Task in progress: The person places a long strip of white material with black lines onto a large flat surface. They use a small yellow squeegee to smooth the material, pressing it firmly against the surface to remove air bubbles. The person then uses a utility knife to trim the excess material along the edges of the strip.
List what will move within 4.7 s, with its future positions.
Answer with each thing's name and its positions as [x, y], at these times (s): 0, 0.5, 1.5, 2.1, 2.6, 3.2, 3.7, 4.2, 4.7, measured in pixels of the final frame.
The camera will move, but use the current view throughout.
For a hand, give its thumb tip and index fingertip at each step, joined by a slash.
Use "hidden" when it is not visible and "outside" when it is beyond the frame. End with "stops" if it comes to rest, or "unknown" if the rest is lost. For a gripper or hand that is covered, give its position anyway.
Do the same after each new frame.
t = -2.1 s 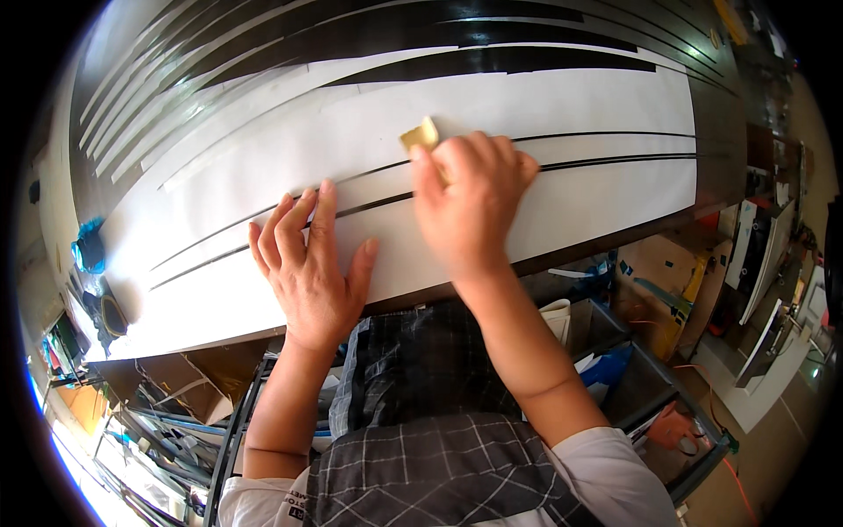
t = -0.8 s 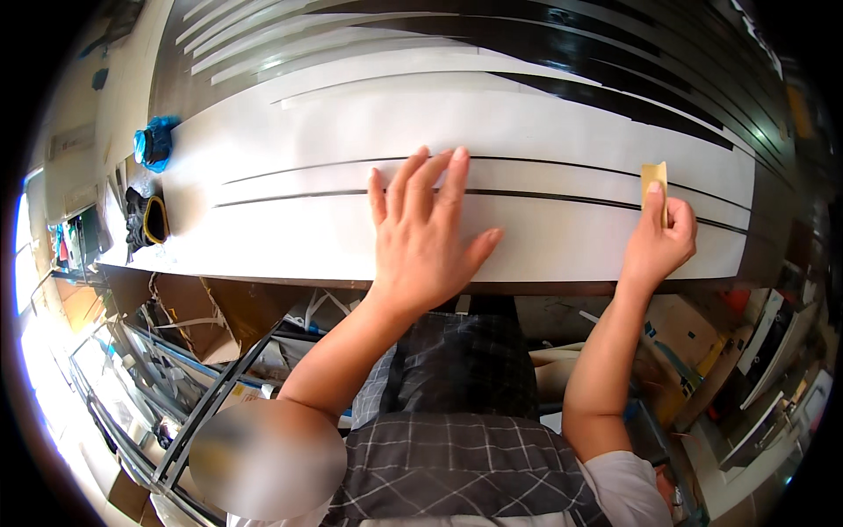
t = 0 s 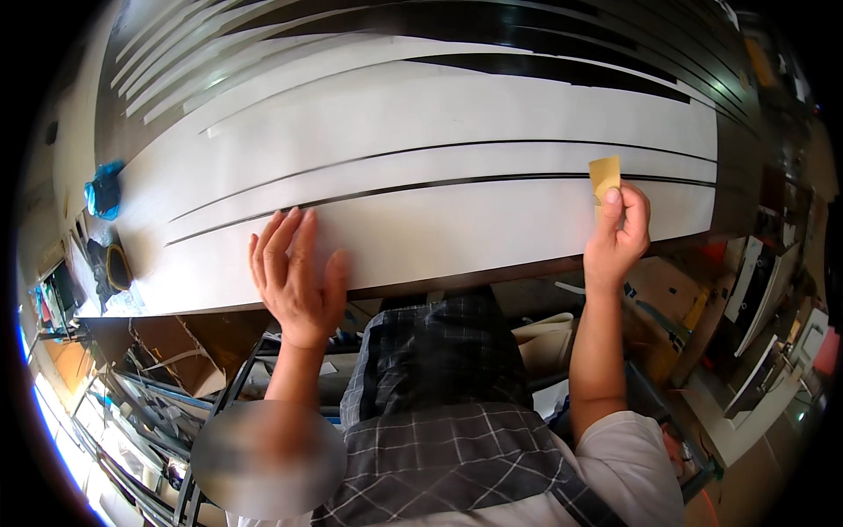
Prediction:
small yellow squeegee: [605, 179] [603, 183] [694, 190] [685, 183] [686, 184] [685, 186] [679, 183] [679, 193] [592, 165]
long thin black strip: [454, 179] [454, 179] [564, 176] [523, 175] [507, 169] [568, 165] [568, 161] [529, 161] [535, 169]
long thin black strip: [454, 183] [454, 183] [543, 188] [552, 219] stops
left hand: [327, 253]/[308, 216] [317, 254]/[303, 235] [297, 251]/[289, 234] [307, 253]/[290, 217] [317, 249]/[290, 206] [309, 250]/[276, 209] [308, 248]/[272, 205] [378, 256]/[343, 206] [437, 249]/[421, 193]
right hand: [607, 189]/[607, 189] [612, 192]/[606, 193] [699, 194]/[689, 190] [692, 188]/[681, 183] [691, 191]/[681, 184] [691, 192]/[681, 186] [688, 192]/[680, 183] [677, 198]/[674, 195] [599, 178]/[606, 189]

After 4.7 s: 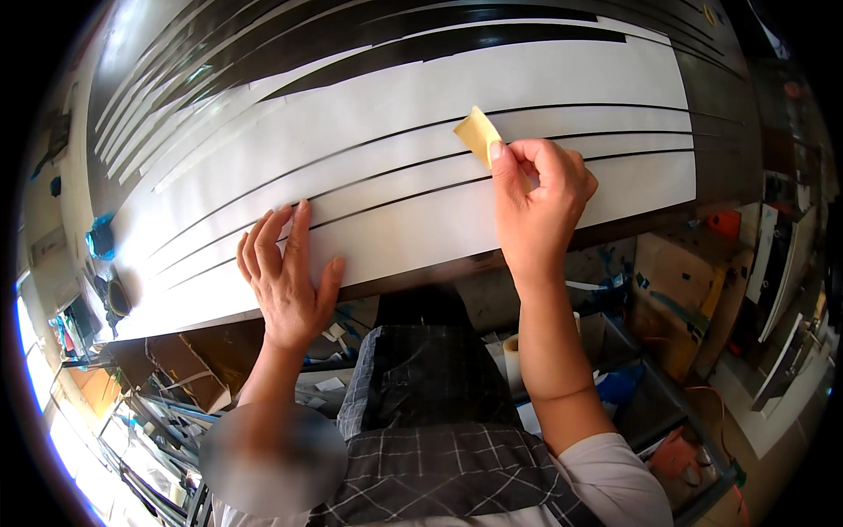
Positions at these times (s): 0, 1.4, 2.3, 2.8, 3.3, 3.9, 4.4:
small yellow squeegee: [481, 137] [442, 245] [356, 195] [384, 174] [426, 148] [351, 176] [354, 179]
long thin black strip: [435, 159] [473, 154] stops
left hand: [334, 257]/[304, 207] [439, 248]/[434, 256] [361, 179]/[361, 213] [392, 163]/[387, 197] [420, 158]/[407, 189] [360, 169]/[351, 210] [358, 168]/[350, 206]
right hand: [494, 151]/[506, 161] [622, 185]/[617, 117] [613, 189]/[606, 130] [612, 183]/[607, 129] stops

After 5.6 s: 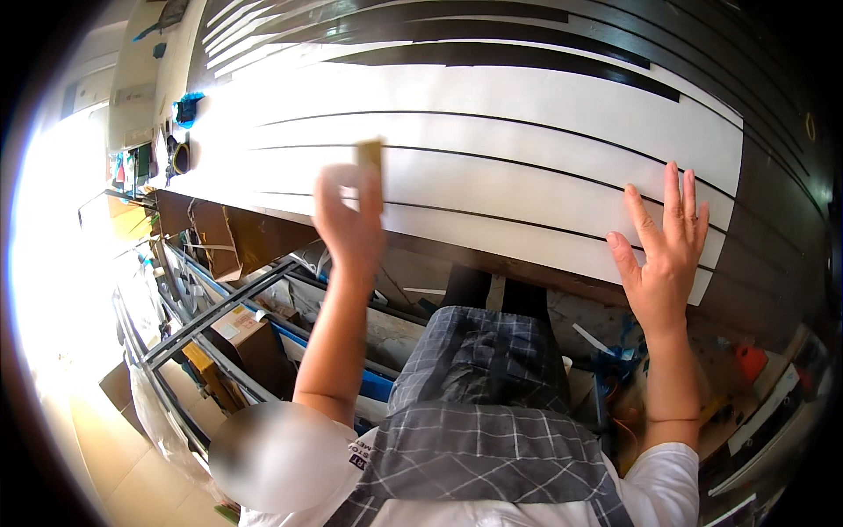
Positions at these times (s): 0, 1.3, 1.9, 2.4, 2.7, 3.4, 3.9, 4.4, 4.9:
small yellow squeegee: [371, 165] [596, 212] [600, 212] [603, 211] [603, 212] [605, 213] [603, 211] [492, 150] [426, 136]
left hand: [372, 172]/[363, 185] [435, 208]/[413, 160] [434, 200]/[405, 150] [423, 208]/[398, 156] [425, 206]/[403, 153] [429, 205]/[407, 152] [362, 201]/[345, 156] [357, 203]/[342, 151] [358, 201]/[343, 148]
right hand: [613, 232]/[631, 188] [606, 206]/[604, 206] [608, 204]/[607, 201] [614, 206]/[615, 192] [614, 206]/[614, 194] [616, 209]/[614, 199] [605, 205]/[611, 204] [481, 157]/[488, 173] [432, 149]/[433, 169]

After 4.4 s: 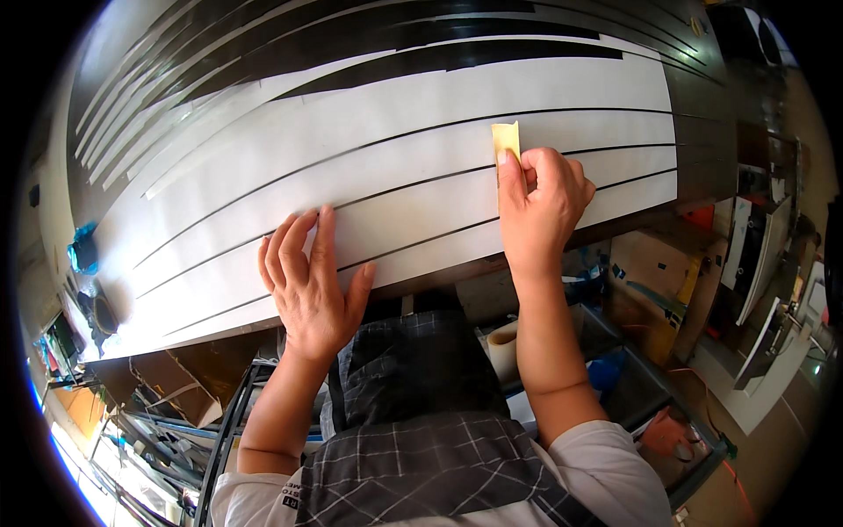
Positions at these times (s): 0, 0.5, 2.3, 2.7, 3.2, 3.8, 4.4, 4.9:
small yellow squeegee: [506, 148] [432, 156] [490, 144] [488, 144] [496, 145] [430, 165] [418, 165] [469, 147]
right hand: [495, 158]/[512, 171] [442, 168]/[459, 187] [471, 159]/[488, 180] [480, 157]/[492, 180] [492, 152]/[507, 176] [432, 175]/[448, 195] [422, 175]/[440, 197] [463, 164]/[478, 186]

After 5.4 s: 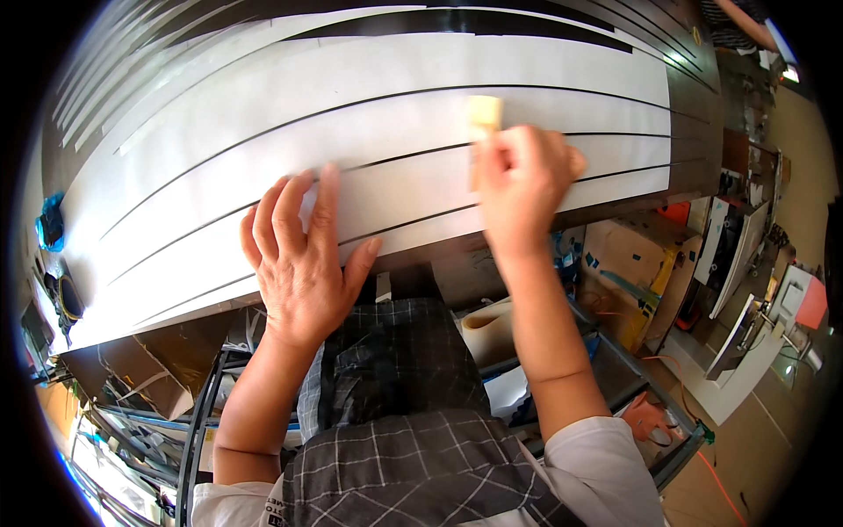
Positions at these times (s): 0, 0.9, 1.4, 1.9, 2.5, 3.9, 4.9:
small yellow squeegee: [483, 121] [422, 252] [439, 204] [415, 170] [341, 173] [361, 184] [413, 166]
left hand: [369, 238]/[331, 171] [416, 256]/[393, 243] [428, 190]/[420, 205] [407, 144]/[392, 188] [336, 153]/[332, 194] [354, 155]/[345, 194] [408, 143]/[387, 179]
right hand: [478, 132]/[497, 156] [543, 208]/[548, 174] [547, 201]/[553, 124] [545, 202]/[549, 125] [547, 204]/[555, 123] [547, 197]/[551, 125] [548, 196]/[550, 123]

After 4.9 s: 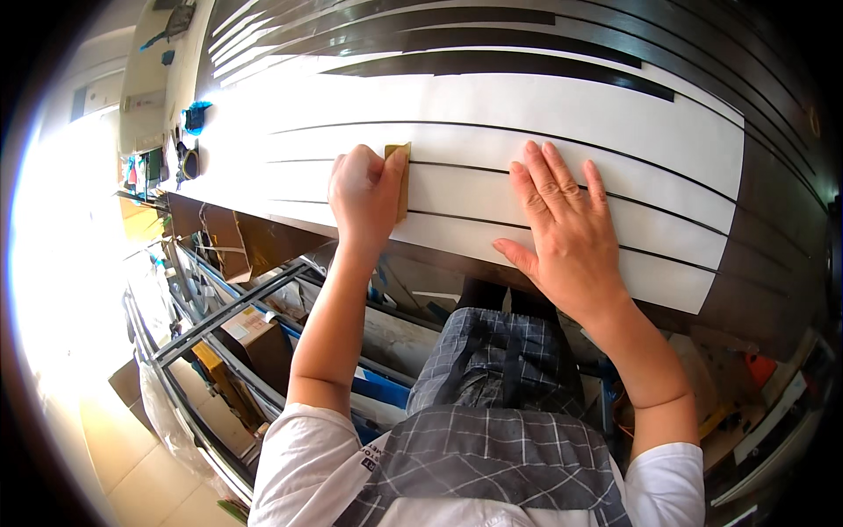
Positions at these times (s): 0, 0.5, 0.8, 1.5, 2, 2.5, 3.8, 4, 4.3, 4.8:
small yellow squeegee: [399, 174] [381, 167] [410, 173] [336, 174] [405, 164] [367, 158] [386, 232] [397, 225] [399, 221] [392, 224]
long thin black strip: [470, 220] [470, 220] [470, 220] [470, 220] [470, 220] [470, 220] [430, 201] [423, 196] [427, 192] [439, 198]
left hand: [397, 155]/[376, 177] [375, 152]/[364, 175] [406, 155]/[386, 177] [330, 149]/[322, 178] [405, 150]/[386, 178] [367, 145]/[349, 171] [382, 226]/[373, 239] [395, 218]/[381, 232] [396, 216]/[382, 229] [386, 217]/[377, 232]
right hand: [504, 241]/[518, 165] [509, 242]/[521, 167] [509, 240]/[523, 166] [510, 235]/[522, 165] [511, 230]/[522, 157] [513, 230]/[524, 154] [538, 266]/[566, 193] [543, 259]/[572, 186] unknown

